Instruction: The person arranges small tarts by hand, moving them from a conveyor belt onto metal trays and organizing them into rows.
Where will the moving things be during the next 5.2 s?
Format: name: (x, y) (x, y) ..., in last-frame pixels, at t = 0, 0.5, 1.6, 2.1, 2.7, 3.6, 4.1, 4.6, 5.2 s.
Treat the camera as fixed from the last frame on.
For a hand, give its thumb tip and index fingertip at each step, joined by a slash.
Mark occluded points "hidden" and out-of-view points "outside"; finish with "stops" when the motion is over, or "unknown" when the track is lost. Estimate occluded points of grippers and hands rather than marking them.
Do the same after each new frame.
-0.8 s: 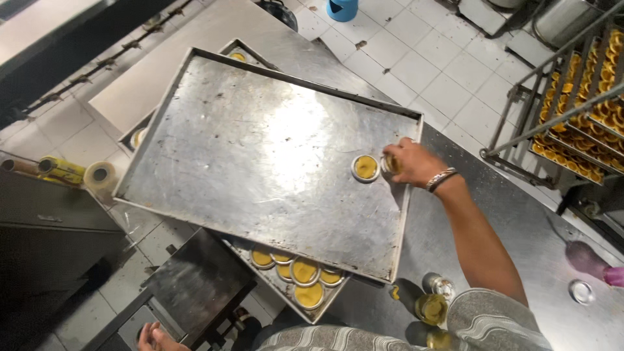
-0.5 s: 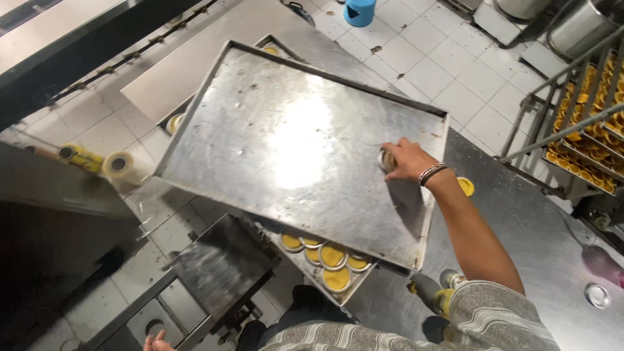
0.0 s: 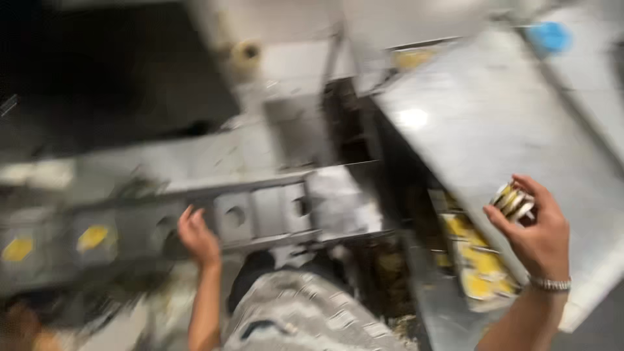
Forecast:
large empty metal baking tray: (507, 156) (507, 156) (507, 156) (507, 156) (507, 156) (507, 156) (510, 162) (501, 146) outside
stack of small tart tins: (513, 202) (183, 214) (193, 221) (226, 213) (263, 210) (235, 235) (235, 235) (235, 235) hidden
small tart tin with yellow dough: (505, 197) hidden outside outside outside hidden hidden hidden hidden
small tart tin with yellow dough: hidden hidden (117, 225) (93, 234) (93, 234) (93, 234) hidden hidden hidden
small tart tin with yellow dough: hidden hidden hidden (182, 216) (165, 229) (165, 229) hidden hidden hidden
left hand: (194, 221)/(197, 214) (63, 287)/(66, 279) (94, 263)/(97, 255) (99, 252)/(103, 245) (104, 240)/(108, 233) (229, 201)/(232, 191) (454, 213)/(473, 208) (477, 174)/(475, 180) outside
right hand: (489, 213)/(514, 185) (209, 231)/(190, 215) (220, 235)/(217, 208) (249, 227)/(254, 202) (277, 225)/(295, 200) (352, 266)/(358, 260) outside outside outside

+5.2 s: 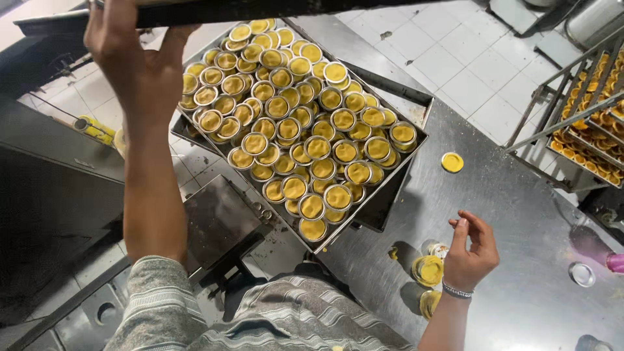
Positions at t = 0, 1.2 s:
large empty metal baking tray: (234, 10) (313, 31)
left hand: (197, 15)/outside (200, 34)/(164, 31)
right hand: (467, 225)/(465, 219) (341, 76)/(342, 52)

